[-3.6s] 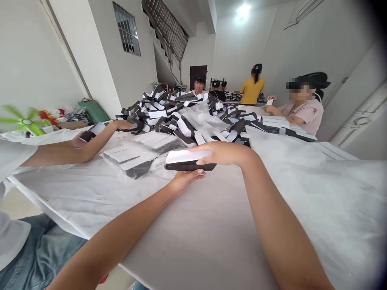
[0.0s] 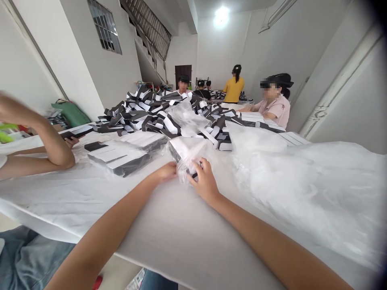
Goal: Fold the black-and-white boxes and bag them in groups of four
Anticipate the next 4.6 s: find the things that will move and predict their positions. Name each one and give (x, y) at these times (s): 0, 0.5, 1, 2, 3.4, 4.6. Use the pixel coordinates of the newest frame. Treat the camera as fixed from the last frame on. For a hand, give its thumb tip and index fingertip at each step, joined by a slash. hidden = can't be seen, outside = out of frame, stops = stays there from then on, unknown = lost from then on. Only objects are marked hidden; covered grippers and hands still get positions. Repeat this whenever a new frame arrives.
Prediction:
black-and-white folded box: (183, 155) (174, 166) (166, 166) (159, 162) stops
black-and-white folded box: hidden hidden hidden hidden (192, 138) (188, 149)
clear plastic bag: (190, 156) (185, 163) (182, 165) (183, 168) (171, 161) (171, 161)
left hand: (176, 161)/(176, 160) (162, 154)/(163, 154) (186, 165)/(191, 157) (205, 183)/(211, 176) (194, 171)/(197, 163) (192, 164)/(191, 156)
right hand: (188, 174)/(187, 163) (179, 189)/(177, 172) (178, 188)/(177, 180) (181, 192)/(176, 183) (198, 145)/(203, 135) (199, 165)/(200, 156)

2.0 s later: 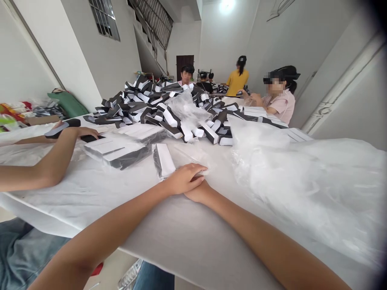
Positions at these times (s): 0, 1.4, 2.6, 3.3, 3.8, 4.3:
black-and-white folded box: hidden (192, 132) (187, 144) (184, 146) (203, 134) (216, 190)
clear plastic bag: (181, 162) (168, 154) stops
left hand: (203, 177)/(210, 170) (193, 165)/(196, 157) (190, 158)/(190, 150) (189, 156)/(186, 150) (185, 178)/(185, 156) (168, 143)/(170, 145)
right hand: (178, 186)/(174, 177) (197, 139)/(203, 128) (197, 159)/(200, 150) (193, 163)/(195, 149) (204, 148)/(205, 137) (239, 192)/(230, 168)

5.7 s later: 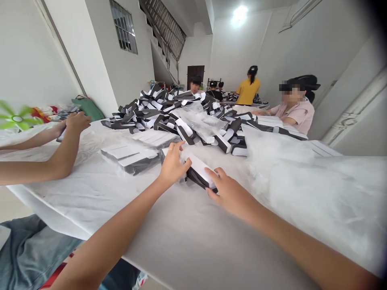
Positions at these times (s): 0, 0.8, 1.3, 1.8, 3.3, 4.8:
black-and-white folded box: (199, 171) (195, 180) (189, 171) (183, 161) stops
black-and-white folded box: hidden hidden hidden hidden (185, 135) (213, 127)
clear plastic bag: (189, 161) (182, 162) (183, 162) (186, 165) (187, 162) (202, 178)
left hand: (187, 159)/(187, 145) (168, 150)/(170, 148) (203, 179)/(207, 177) (209, 183)/(217, 178) (208, 191)/(217, 189) (210, 178)/(214, 179)
right hand: (209, 189)/(204, 171) (203, 201)/(197, 179) unknown

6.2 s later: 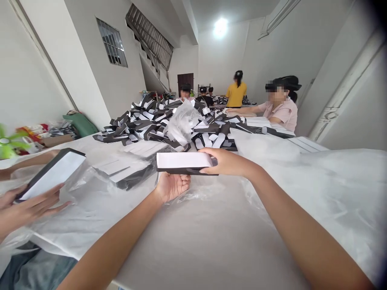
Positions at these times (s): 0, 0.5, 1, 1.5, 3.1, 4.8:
black-and-white folded box: (187, 163) (176, 165) (180, 159) (180, 161) (210, 236) (191, 172)
clear plastic bag: (197, 186) (197, 186) (197, 186) (197, 186) (184, 173) (186, 178)
left hand: (181, 172)/(184, 174) (190, 177)/(193, 177) (188, 172)/(191, 162) (186, 173)/(191, 166) (183, 172)/(184, 179) (210, 206)/(219, 194)
right hand: (202, 171)/(196, 155) (191, 173)/(182, 152) (200, 171)/(191, 151) (196, 163)/(186, 158) (221, 251)/(209, 223) (203, 184)/(214, 195)

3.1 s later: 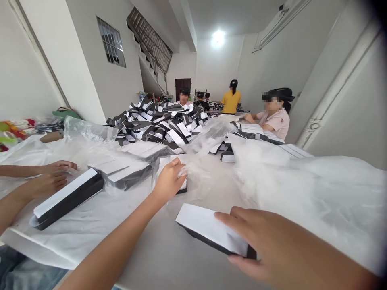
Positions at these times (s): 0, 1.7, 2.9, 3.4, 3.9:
black-and-white folded box: (215, 231) (191, 173) stops
black-and-white folded box: hidden hidden (201, 151) (175, 163) (174, 165)
clear plastic bag: (184, 174) (185, 178) (193, 186) stops
left hand: (184, 172)/(186, 179) (210, 206)/(218, 195) (199, 178)/(202, 175) (176, 160)/(181, 161) (168, 161)/(180, 160)
right hand: (224, 247)/(214, 220) (205, 184)/(216, 194) (208, 156)/(203, 157) (199, 154)/(195, 156) (188, 151)/(190, 151)

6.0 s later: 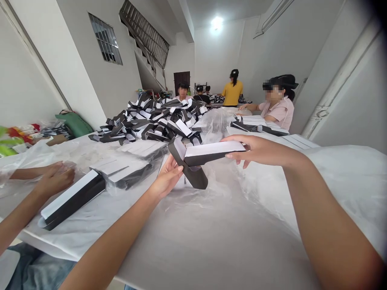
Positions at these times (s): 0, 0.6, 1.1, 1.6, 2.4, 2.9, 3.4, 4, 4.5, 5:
black-and-white folded box: (188, 165) (184, 161) (186, 165) (185, 165) (177, 156) (249, 223) (217, 194) (217, 174) (214, 175) (207, 166)
black-and-white folded box: (215, 151) (203, 150) (190, 157) (189, 156) (184, 152) (251, 211) (220, 189) (217, 170) (214, 172) (207, 163)
clear plastic bag: (200, 188) (200, 188) (200, 188) (200, 188) (200, 188) (188, 173) (192, 170) (198, 176) stops
left hand: (184, 166)/(182, 147) (179, 160)/(175, 146) (182, 163)/(180, 151) (186, 168)/(184, 153) (179, 166)/(176, 151) (198, 182)/(202, 181) (209, 167)/(216, 166) (223, 198)/(229, 189) (224, 205)/(233, 199) (222, 213)/(231, 201)
right hand: (229, 156)/(219, 144) (216, 151)/(212, 143) (204, 158)/(197, 148) (204, 158)/(192, 148) (188, 161)/(188, 149) (273, 235)/(255, 202) (234, 211)/(226, 190) (224, 194)/(225, 176) (229, 195)/(225, 184) unknown

